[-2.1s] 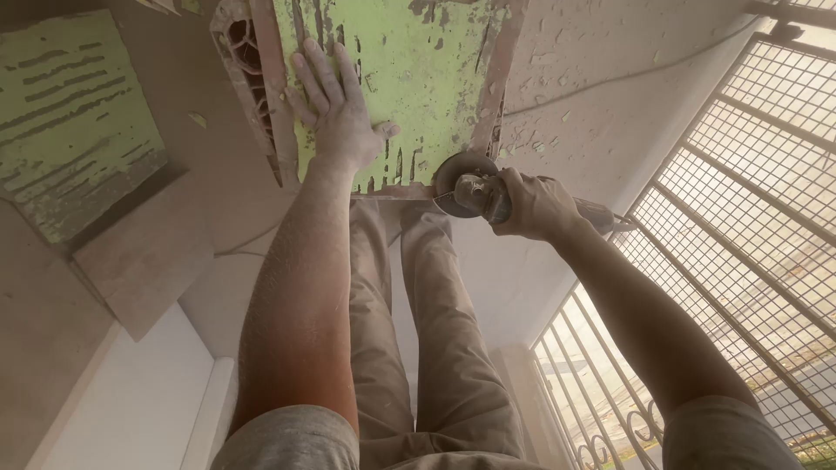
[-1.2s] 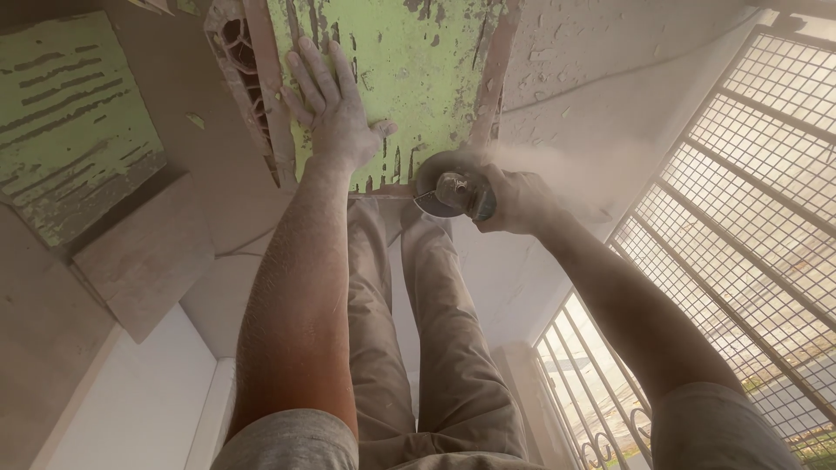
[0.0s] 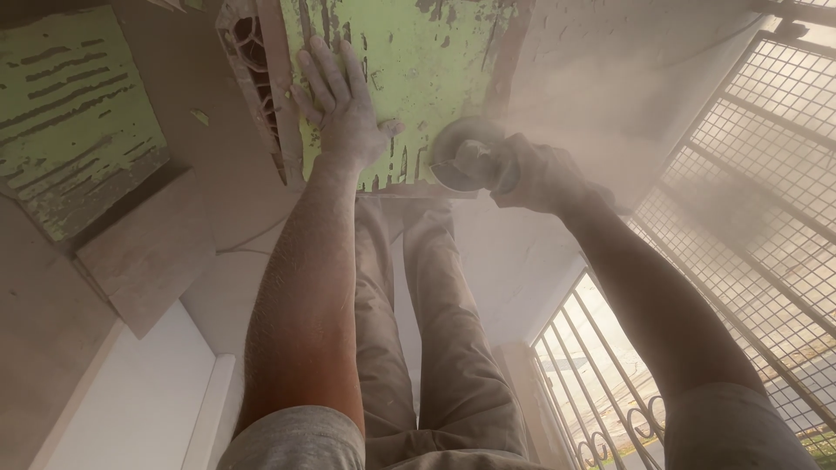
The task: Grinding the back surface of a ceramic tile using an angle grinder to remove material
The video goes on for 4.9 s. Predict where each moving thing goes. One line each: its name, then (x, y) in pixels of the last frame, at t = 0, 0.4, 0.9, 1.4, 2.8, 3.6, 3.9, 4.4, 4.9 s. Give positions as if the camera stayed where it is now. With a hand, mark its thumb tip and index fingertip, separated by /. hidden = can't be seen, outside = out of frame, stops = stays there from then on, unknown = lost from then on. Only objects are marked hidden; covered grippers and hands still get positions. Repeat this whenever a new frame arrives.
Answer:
angle grinder: (499, 168) (500, 181) (497, 182) (498, 171) (516, 157) (526, 118) (531, 108) (535, 100) (538, 90)
left hand: (402, 124)/(338, 43) (402, 124)/(341, 44) (400, 118)/(341, 44) (395, 109)/(346, 39) stops
right hand: (502, 195)/(498, 162) (508, 205)/(502, 174) (502, 211)/(501, 183) (503, 203)/(502, 162) (537, 176)/(489, 139) (540, 152)/(525, 101) (541, 142)/(537, 97) (544, 133)/(540, 87) (544, 125)/(541, 75)

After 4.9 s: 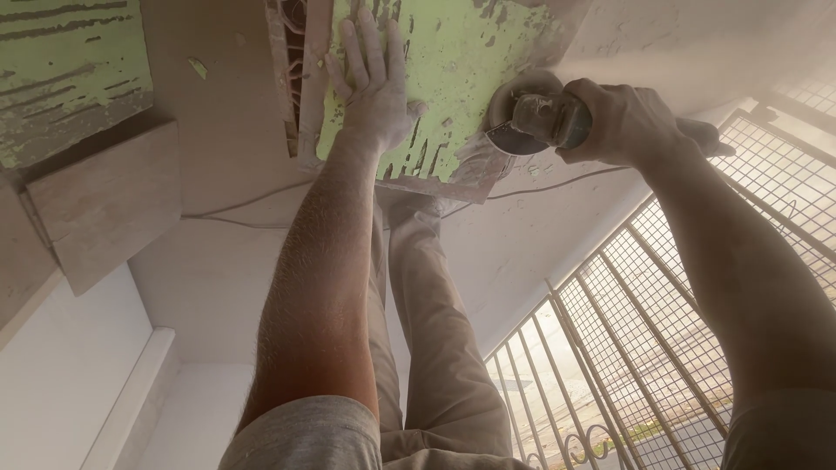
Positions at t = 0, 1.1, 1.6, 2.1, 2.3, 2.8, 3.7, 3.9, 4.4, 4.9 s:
angle grinder: (564, 119) (585, 98) (601, 117) (575, 103) (576, 101) (576, 92) (582, 79) (586, 76) (587, 73) (597, 63)
right hand: (565, 152)/(568, 105) (583, 133)/(588, 82) (584, 155)/(617, 105) (577, 134)/(591, 95) (578, 128)/(592, 97) (575, 126)/(592, 78) (578, 114)/(596, 58) (583, 105)/(605, 63) (581, 111)/(602, 57) (593, 99)/(608, 51)

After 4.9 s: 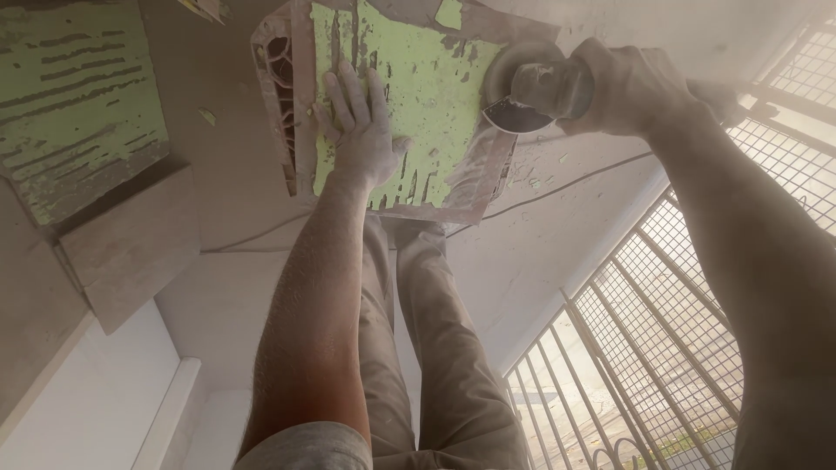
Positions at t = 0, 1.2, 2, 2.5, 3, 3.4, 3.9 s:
angle grinder: (567, 89) (488, 239) (480, 228) (477, 224) (481, 218) (482, 216) (486, 211)
ceramic tile with green coating: (419, 110) (412, 124) (408, 123) stops
left hand: (409, 139)/(368, 70) (382, 115)/(364, 69) stops
right hand: (566, 123)/(578, 76) (492, 246)/(491, 227) (490, 242)/(472, 203) (482, 231)/(477, 205) (491, 238)/(476, 190) (491, 238)/(480, 187) (495, 234)/(480, 183)

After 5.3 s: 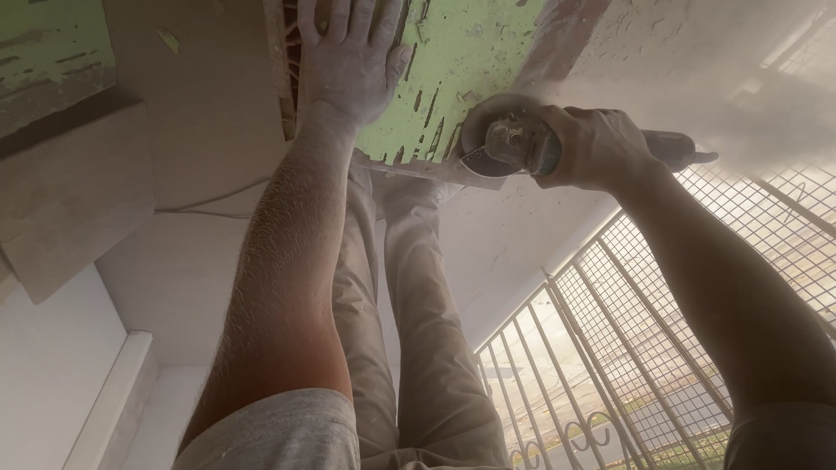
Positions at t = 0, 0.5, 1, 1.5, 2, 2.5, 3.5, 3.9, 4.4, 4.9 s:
angle grinder: (536, 145) (526, 157) (538, 141) (539, 136) (544, 129) (549, 121) (562, 104) (567, 94) (571, 85) (575, 75)
right hand: (539, 175)/(528, 108) (530, 184)/(516, 120) (545, 165)/(514, 97) (545, 163)/(517, 90) (545, 153)/(519, 78) (546, 157)/(536, 78) (563, 137)/(561, 79) (565, 128)/(560, 67) (569, 122)/(568, 60) (573, 113)/(571, 44)

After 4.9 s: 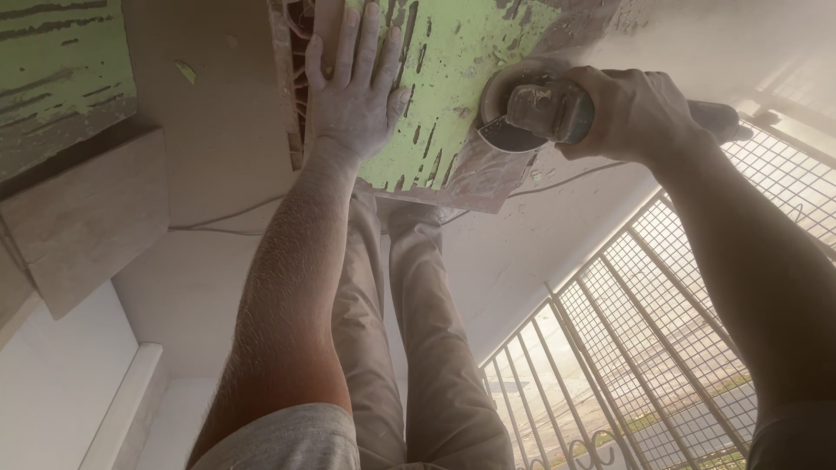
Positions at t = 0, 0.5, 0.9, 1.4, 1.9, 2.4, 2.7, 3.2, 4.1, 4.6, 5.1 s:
angle grinder: (566, 111) (574, 99) (567, 117) (575, 98) (584, 86) (589, 78) (590, 75) (595, 71) (608, 63) (618, 43) (529, 200)
right hand: (563, 146)/(562, 82) (572, 134)/(569, 72) (569, 146)/(566, 89) (574, 134)/(578, 74) (582, 125)/(585, 62) (585, 117)/(589, 56) (585, 113)/(590, 53) (587, 111)/(593, 46) (600, 109)/(607, 48) (610, 90)/(621, 23) (534, 226)/(531, 184)

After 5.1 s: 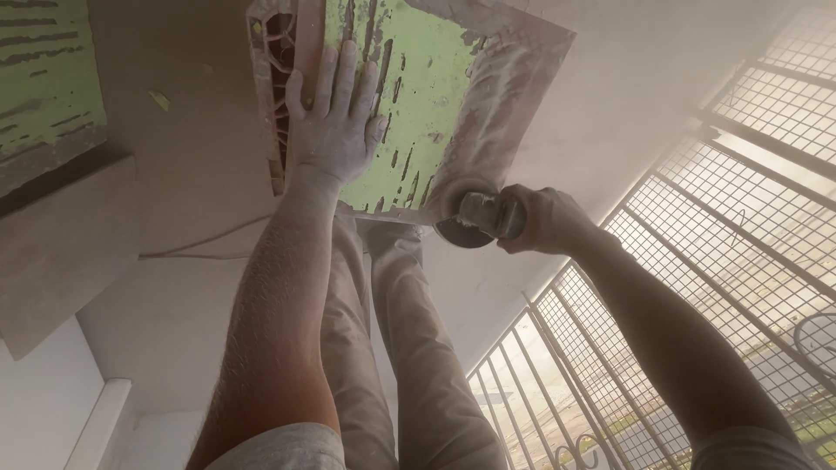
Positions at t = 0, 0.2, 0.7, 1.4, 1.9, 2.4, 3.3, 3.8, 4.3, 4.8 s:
angle grinder: (502, 217) (518, 190) (502, 241) (479, 284) (491, 317) (498, 326) (441, 295) (437, 285) (430, 276) (436, 272)
ceramic tile with green coating: (421, 107) (419, 102) (414, 102) (420, 113) (408, 130) (396, 140) (419, 134) stops
left hand: (386, 116)/(372, 60) (386, 115)/(372, 60) (385, 111)/(371, 56) (389, 114)/(366, 56) (378, 159)/(332, 140) (365, 185)/(363, 126) (411, 149)/(354, 74) stops
right hand: (507, 241)/(502, 202) (514, 223)/(513, 186) (505, 263)/(502, 226) (469, 311)/(484, 274) (470, 344)/(495, 312) (476, 349)/(502, 319) (437, 315)/(444, 271) (439, 303)/(439, 260) (430, 296)/(430, 253) (435, 292)/(438, 241)

